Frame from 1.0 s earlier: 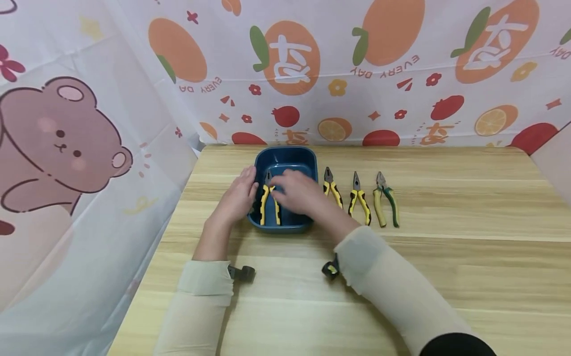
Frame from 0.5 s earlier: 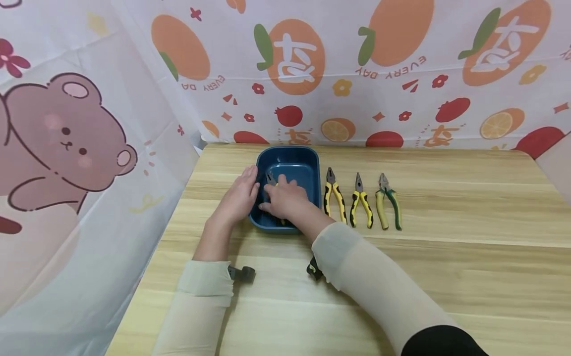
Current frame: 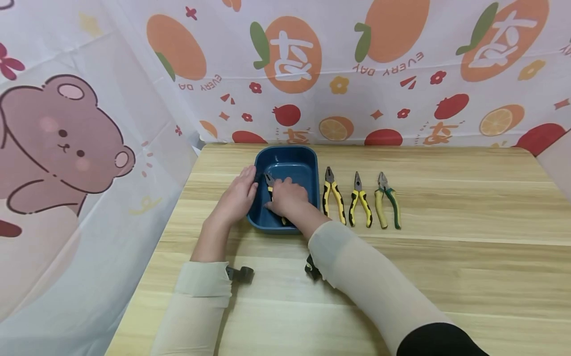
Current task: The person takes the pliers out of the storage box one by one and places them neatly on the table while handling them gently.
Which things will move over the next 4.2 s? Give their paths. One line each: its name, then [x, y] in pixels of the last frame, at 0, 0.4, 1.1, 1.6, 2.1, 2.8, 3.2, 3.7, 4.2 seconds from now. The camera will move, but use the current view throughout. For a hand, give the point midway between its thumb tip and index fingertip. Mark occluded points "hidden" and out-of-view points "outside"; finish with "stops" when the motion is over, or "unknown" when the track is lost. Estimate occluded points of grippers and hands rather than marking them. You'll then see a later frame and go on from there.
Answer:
yellow and black pliers: [274, 197] [282, 181] [376, 175] [418, 193] stops
right hand: [256, 195] [258, 172] [349, 159] [398, 181] stops

